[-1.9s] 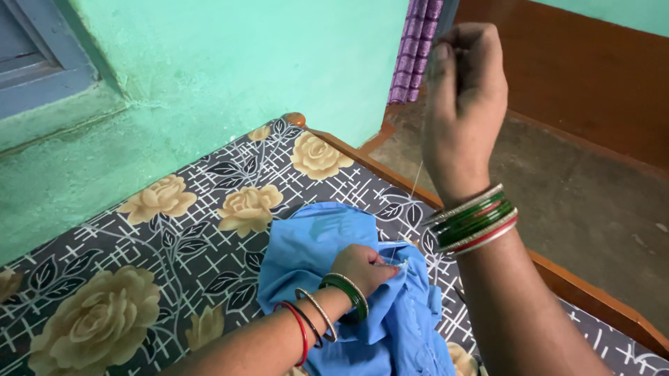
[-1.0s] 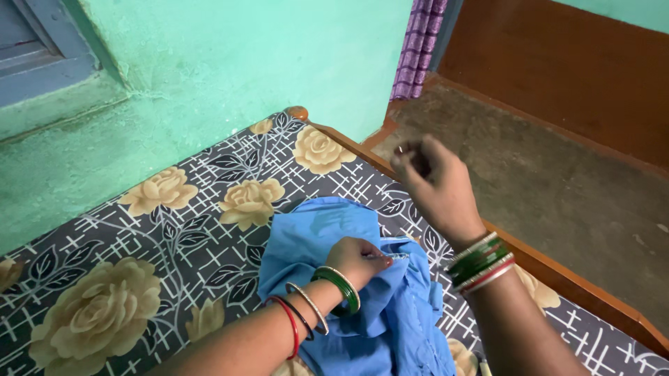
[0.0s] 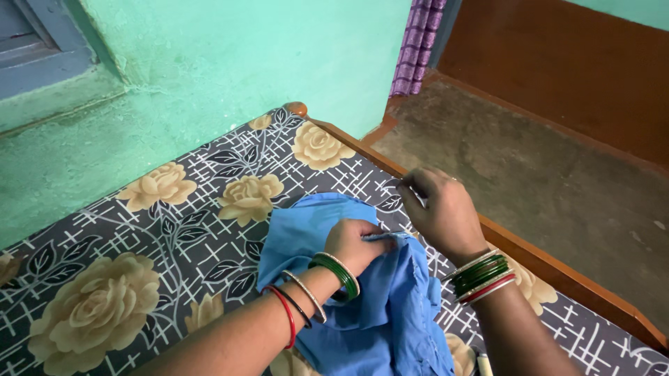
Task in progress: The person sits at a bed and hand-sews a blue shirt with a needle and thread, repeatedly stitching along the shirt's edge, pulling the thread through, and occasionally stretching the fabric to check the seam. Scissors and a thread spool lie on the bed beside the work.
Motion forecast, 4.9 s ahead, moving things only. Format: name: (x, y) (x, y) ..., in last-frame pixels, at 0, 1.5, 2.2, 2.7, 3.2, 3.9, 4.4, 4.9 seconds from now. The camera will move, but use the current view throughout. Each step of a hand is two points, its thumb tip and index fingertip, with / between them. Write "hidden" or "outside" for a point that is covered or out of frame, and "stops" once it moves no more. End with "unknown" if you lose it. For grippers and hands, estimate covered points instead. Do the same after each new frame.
sewing needle with thread: (398, 184) (398, 263) (402, 259) (400, 250) (417, 260) (413, 261) (418, 306) (416, 233)
left hand: (395, 243)/(385, 238) (389, 264)/(390, 256) (394, 264)/(390, 257) (400, 267)/(397, 260) (397, 262)/(395, 258) (382, 238)/(382, 237) (346, 211)/(346, 208) (391, 240)/(389, 238)
right hand: (402, 191)/(407, 186) (406, 276)/(407, 268) (405, 272)/(405, 267) (408, 264)/(406, 251) (417, 261)/(413, 265) (415, 265)/(417, 263) (430, 307)/(422, 311) (424, 250)/(422, 236)

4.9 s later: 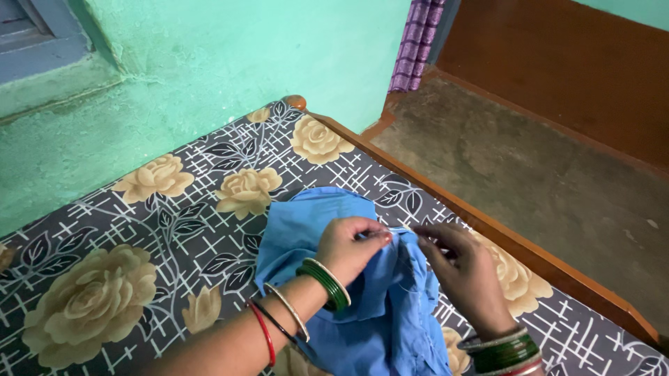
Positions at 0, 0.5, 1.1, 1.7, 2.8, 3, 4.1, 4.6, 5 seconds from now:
sewing needle with thread: (414, 231) (416, 201) (399, 254) (476, 154) (437, 251) (421, 255) (451, 208) (402, 258) (412, 252)
left hand: (389, 237)/(387, 235) (397, 259)/(391, 254) (393, 259)/(390, 254) (399, 264)/(394, 257) (388, 250)/(388, 245) (387, 249)/(386, 244) (398, 262)/(389, 257) stops
right hand: (422, 248)/(420, 234) (440, 196)/(433, 195) (400, 271)/(406, 249) (482, 150)/(481, 150) (440, 263)/(447, 250) (420, 268)/(428, 250) (453, 211)/(449, 209) (405, 270)/(405, 260) (417, 261)/(416, 252)

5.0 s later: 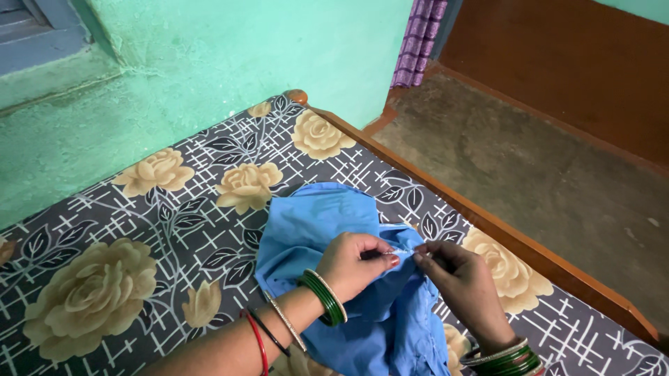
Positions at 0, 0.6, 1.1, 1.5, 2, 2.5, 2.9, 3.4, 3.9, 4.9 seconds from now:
sewing needle with thread: (414, 251) (408, 263) (406, 263) (403, 263) (410, 254) (424, 251) (412, 239) (416, 263) (409, 235) (415, 246)
left hand: (397, 261)/(393, 258) (394, 263)/(393, 256) (397, 267)/(393, 259) (398, 270)/(396, 261) (398, 263)/(397, 257) (401, 259)/(398, 253) (407, 266)/(405, 261) (394, 249)/(392, 245) (398, 250)/(398, 246) (393, 244)/(390, 244)
right hand: (418, 260)/(417, 251) (415, 276)/(414, 262) (413, 278)/(414, 266) (409, 268)/(411, 262) (416, 263)/(423, 246) (433, 254)/(424, 259) (413, 241)/(417, 244) (424, 269)/(427, 267) (415, 244)/(413, 232) (413, 257)/(422, 244)

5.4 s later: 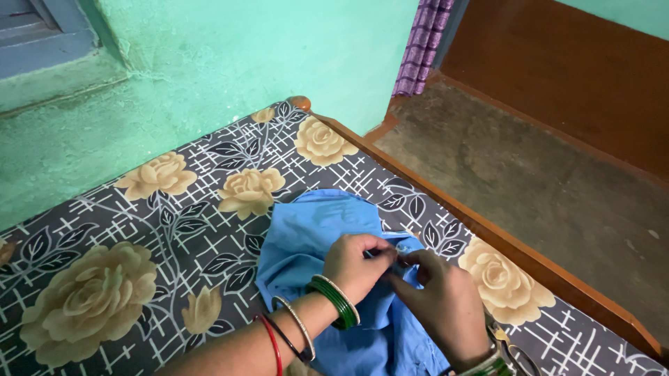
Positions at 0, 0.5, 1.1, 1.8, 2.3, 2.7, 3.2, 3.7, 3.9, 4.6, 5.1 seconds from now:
sewing needle with thread: (397, 263) (431, 250) (517, 250) (517, 265) (505, 261) (465, 213) (509, 225) (409, 257) (418, 251) (428, 256) (448, 248)
left hand: (394, 254)/(392, 251) (396, 253)/(392, 252) (401, 269)/(401, 261) (391, 260)/(388, 257) (378, 251)/(373, 251) (379, 251)/(374, 248) (392, 252)/(390, 250) (397, 270)/(393, 258) (388, 273)/(382, 261) (391, 269)/(384, 256) (356, 255)/(352, 242)
right hand: (390, 279)/(406, 257) (441, 263)/(440, 252) (527, 260)/(525, 256) (525, 272)/(522, 276) (517, 266)/(513, 273) (443, 251)/(470, 217) (500, 248)/(523, 222) (411, 264)/(412, 257) (421, 258)/(421, 251) (430, 265)/(428, 259) (451, 253)/(445, 251)

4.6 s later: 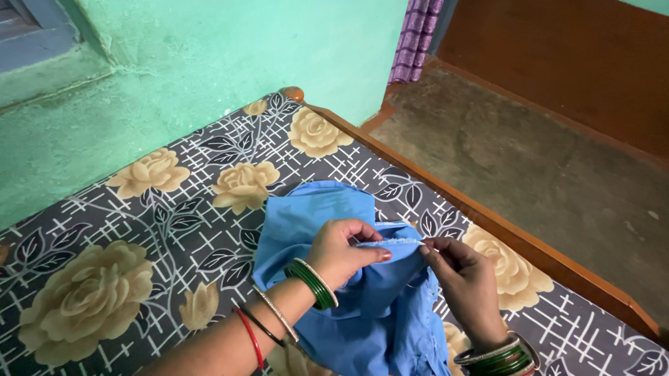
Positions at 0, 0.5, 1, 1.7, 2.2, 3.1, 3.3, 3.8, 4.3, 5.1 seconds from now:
blue shirt: (353, 280) (357, 282) (366, 273) (353, 284) stops
sewing needle with thread: (423, 243) (443, 234) (444, 215) (419, 228) (414, 236) (407, 248) (412, 249) (407, 253) (404, 246) (410, 252)
left hand: (387, 258)/(379, 245) (351, 245)/(346, 232) (333, 162)/(337, 170) (399, 252)/(364, 228) (383, 244)/(374, 239) (390, 254)/(393, 248) stops
right hand: (426, 252)/(424, 246) (446, 239)/(441, 237) (445, 225)/(440, 220) (421, 236)/(418, 231) (418, 242)/(415, 239) (420, 261)/(413, 248) (419, 261)/(419, 251) (414, 261)/(424, 254) (410, 253)/(410, 247) (414, 260)/(419, 253)

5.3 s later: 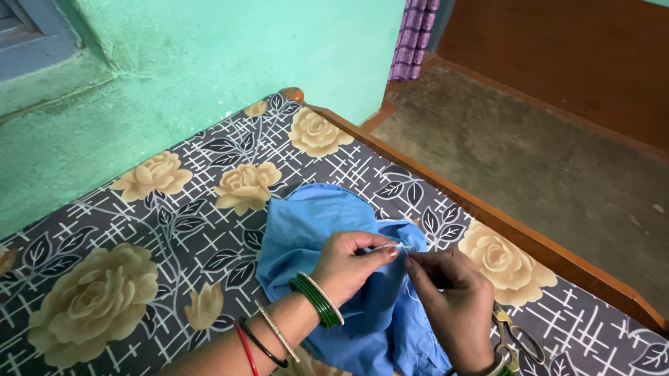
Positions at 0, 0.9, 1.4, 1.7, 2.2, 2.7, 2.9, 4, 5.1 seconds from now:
sewing needle with thread: (406, 254) (404, 255) (415, 250) (405, 249) (411, 251) (416, 234) (406, 237) (405, 232) (419, 259)
left hand: (393, 254)/(396, 250) (396, 258)/(397, 255) (398, 259)/(400, 255) (397, 257)/(399, 253) (394, 254)/(394, 251) (403, 266)/(401, 259) (401, 263)/(399, 257) (389, 244)/(390, 241) (334, 214)/(329, 217)
right hand: (410, 265)/(414, 260) (410, 263)/(415, 259) (431, 253)/(426, 243) (414, 260)/(414, 244) (420, 259)/(420, 252) (419, 237)/(418, 238) (411, 245)/(412, 242) (411, 246)/(409, 228) (428, 261)/(421, 263)

